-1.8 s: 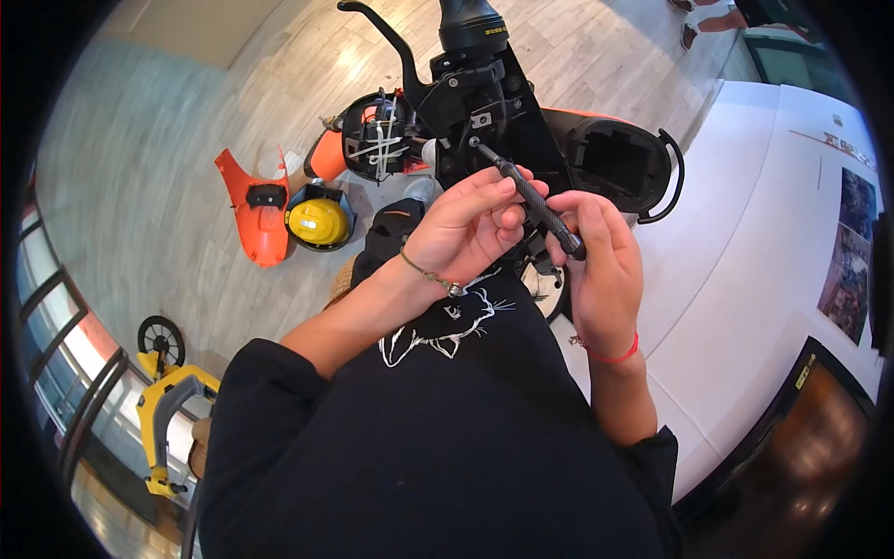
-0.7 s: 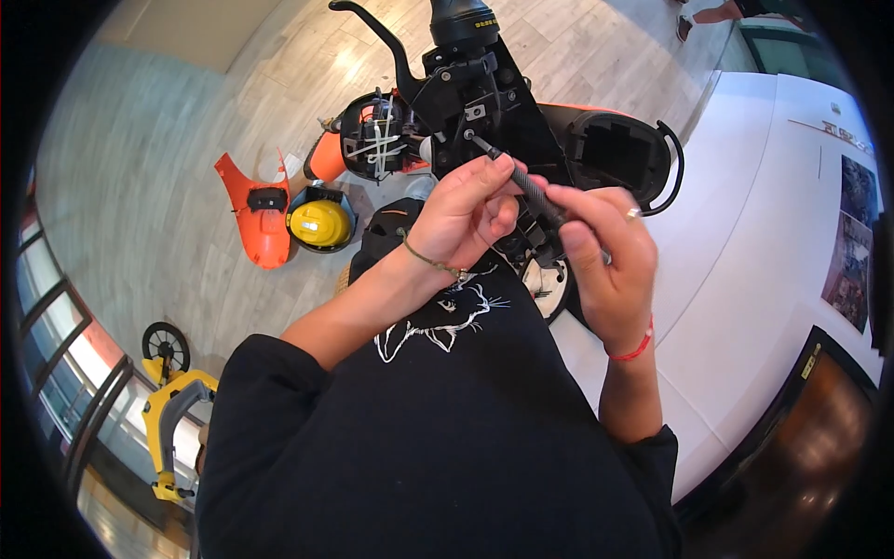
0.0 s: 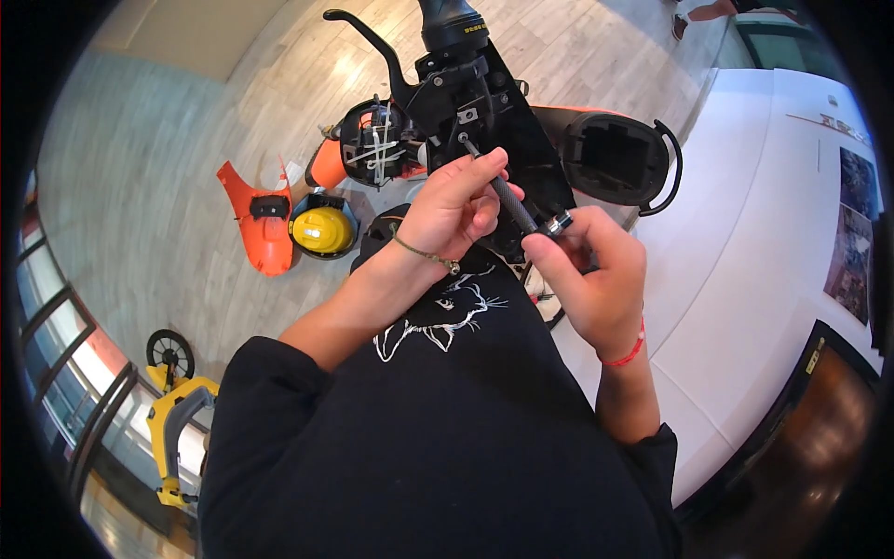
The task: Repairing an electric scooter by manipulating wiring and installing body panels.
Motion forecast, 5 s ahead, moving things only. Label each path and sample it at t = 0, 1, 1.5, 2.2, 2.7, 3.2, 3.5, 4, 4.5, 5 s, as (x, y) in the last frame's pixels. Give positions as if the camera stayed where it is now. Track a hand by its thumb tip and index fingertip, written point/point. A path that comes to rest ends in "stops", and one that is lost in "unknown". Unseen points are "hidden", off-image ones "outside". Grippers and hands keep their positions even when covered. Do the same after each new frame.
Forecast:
black L-shaped socket wrench with screwdriver tip: (513, 205) (504, 198) (518, 213) (530, 191) (541, 188) (527, 193) (522, 186) (510, 197) (514, 195) (517, 188)
left hand: (487, 150)/(502, 173) (479, 154)/(504, 157) (483, 161)/(506, 163) (493, 150)/(503, 166) (498, 152)/(519, 157) (487, 146)/(513, 155) (498, 149)/(517, 169) (476, 152)/(501, 174) (478, 145)/(502, 164) (491, 153)/(506, 171)
right hand: (532, 240)/(550, 234) (515, 248)/(526, 225) (545, 222)/(526, 211) (549, 214)/(547, 191) (544, 227)/(552, 212) (566, 208)/(542, 186) (540, 231)/(545, 199) (525, 241)/(538, 203) (526, 248)/(535, 198) (523, 248)/(529, 205)

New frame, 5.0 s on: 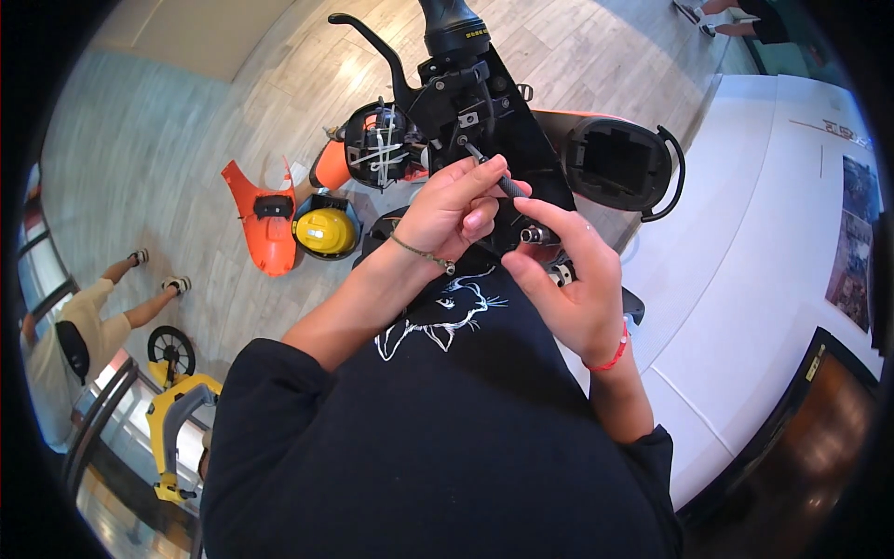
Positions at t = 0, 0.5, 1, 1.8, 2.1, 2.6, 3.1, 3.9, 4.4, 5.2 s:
black L-shaped socket wrench with screwdriver tip: (514, 191) (522, 198) (518, 203) (676, 232) (652, 317) (638, 334) (619, 326) (571, 295) (545, 315) (474, 347)
left hand: (489, 157)/(504, 174) (483, 157)/(508, 165) (491, 160)/(503, 170) (503, 245)/(512, 244) (503, 263)/(508, 266) (484, 300)/(481, 295) (498, 271)/(492, 270) (403, 260)/(402, 224) (416, 253)/(428, 215) (414, 234)/(429, 206)
right hand: (519, 251)/(526, 208) (561, 197)/(518, 191) (555, 196)/(519, 192) (672, 266)/(673, 252) (633, 319)/(632, 315) (566, 328)/(564, 329) (569, 323)/(563, 328) (528, 290)/(529, 295) (533, 298)/(534, 302) (464, 331)/(460, 333)

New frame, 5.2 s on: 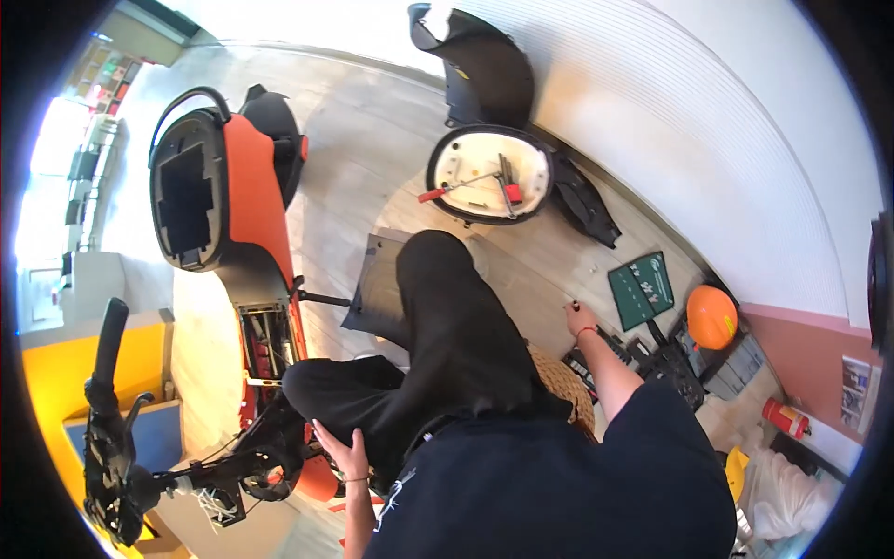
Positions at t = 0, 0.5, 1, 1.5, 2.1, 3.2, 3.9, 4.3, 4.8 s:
black L-shaped socket wrench with screwdriver tip: (576, 306) (500, 180) (491, 169) (491, 169) (491, 169) hidden hidden hidden hidden
curved black scooter body panel with yellow sticker: (485, 73) (485, 73) (485, 73) (485, 73) (474, 77) (307, 211) (332, 395) (310, 401) (311, 315)
left hand: (357, 433)/(312, 421) (363, 437)/(317, 424) (355, 441)/(315, 430) (354, 435)/(314, 423) (365, 429)/(326, 421) (336, 425)/(304, 417) (356, 467)/(330, 454) (375, 463)/(362, 452) (357, 400)/(324, 383)
right hand: (564, 303)/(570, 307) (532, 207)/(532, 204) (533, 213)/(531, 216) (523, 182)/(521, 184) (492, 61)/(506, 46) (277, 126)/(271, 123) (259, 416)/(244, 440) (232, 476)/(220, 490) (236, 377)/(217, 293)

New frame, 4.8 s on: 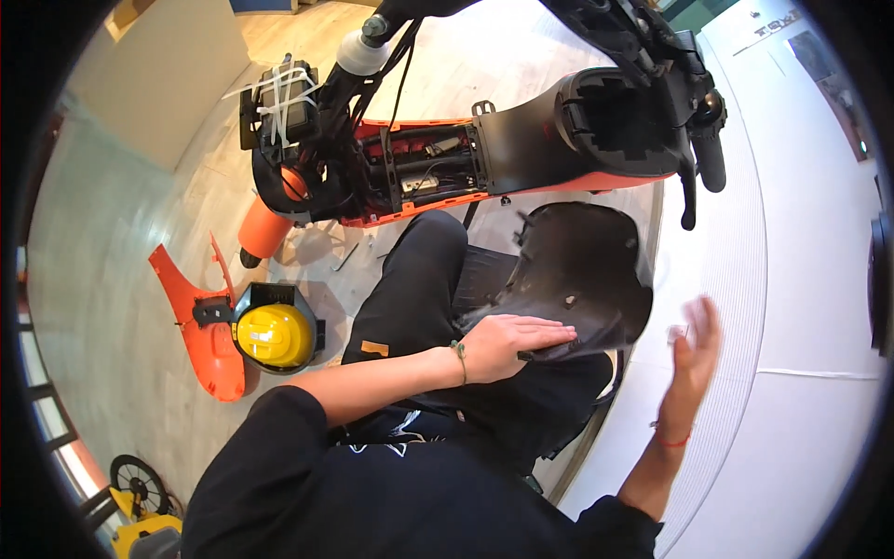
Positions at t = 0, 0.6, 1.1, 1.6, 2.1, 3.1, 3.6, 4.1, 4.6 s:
curved black scooter body panel with yellow sticker: (573, 286) (588, 292) (575, 299) (571, 207) (523, 156) (452, 128) (391, 158) (385, 146) (304, 163)
left hand: (527, 353)/(573, 339) (547, 379)/(593, 343) (505, 351)/(537, 313) (485, 270)/(507, 224) (429, 247)/(441, 200) (394, 214)/(397, 169) (385, 233)/(385, 229) (355, 235)/(367, 196) (320, 215)/(322, 198)
right hand: (678, 338)/(698, 305) (655, 345)/(649, 309) (668, 381)/(672, 315) (652, 298)/(654, 235) (614, 197)/(598, 161) (511, 43)/(497, 50) (434, 67)/(422, 66) (377, 201)/(406, 123) (342, 223)/(364, 205)

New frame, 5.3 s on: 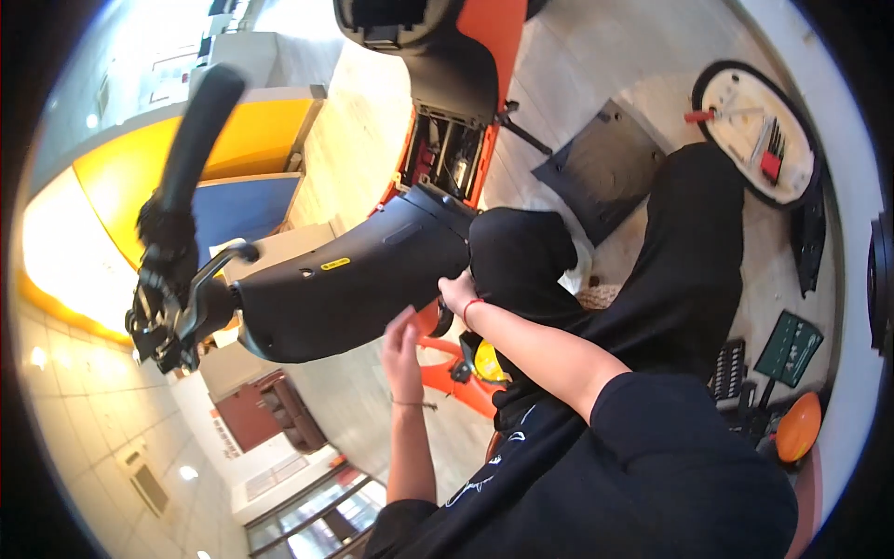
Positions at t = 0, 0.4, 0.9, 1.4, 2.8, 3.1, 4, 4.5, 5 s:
curved black scooter body panel with yellow sticker: (356, 282) (383, 279) (382, 300) (376, 303) (367, 306) (368, 305) (364, 298) (358, 293) (353, 284)
left hand: (412, 324)/(410, 310) (414, 195)/(410, 187) (388, 206)/(379, 214) (371, 215)/(356, 234) (349, 222)/(341, 237) (348, 221)/(335, 241) (343, 221)/(333, 234) (337, 219)/(337, 221) (318, 208)/(316, 213)
right hand: (437, 283)/(456, 271) (444, 250)/(467, 248) (467, 250)/(487, 263) (447, 254)/(476, 259) (438, 265)/(467, 261) (437, 262)/(471, 260) (438, 265)/(463, 259) (436, 264)/(462, 258) (416, 251)/(442, 262)

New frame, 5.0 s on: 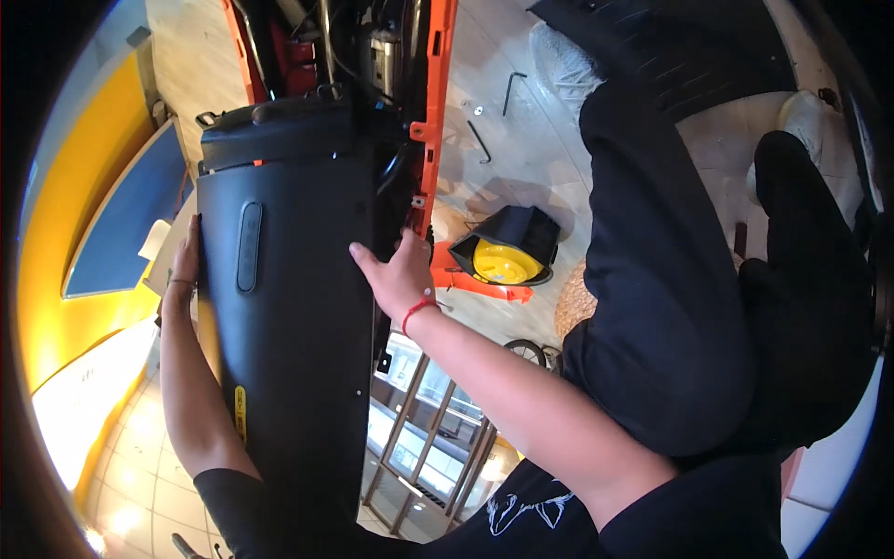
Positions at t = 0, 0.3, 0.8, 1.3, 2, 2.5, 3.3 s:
curved black scooter body panel with yellow sticker: (291, 314) (283, 317) (311, 325) (309, 325) (315, 332) (317, 329) (328, 323)
left hand: (186, 218)/(190, 214) (192, 224)/(192, 217) (215, 221)/(216, 212) (215, 216)/(218, 219) (227, 224)/(232, 243) (226, 220)/(229, 238) (252, 135)/(249, 159)
right hand: (351, 245)/(399, 227) (338, 245)/(378, 251) (370, 274)/(404, 286) (373, 278)/(406, 288) (378, 282)/(411, 294) (375, 278)/(400, 291) (376, 243)/(409, 255)

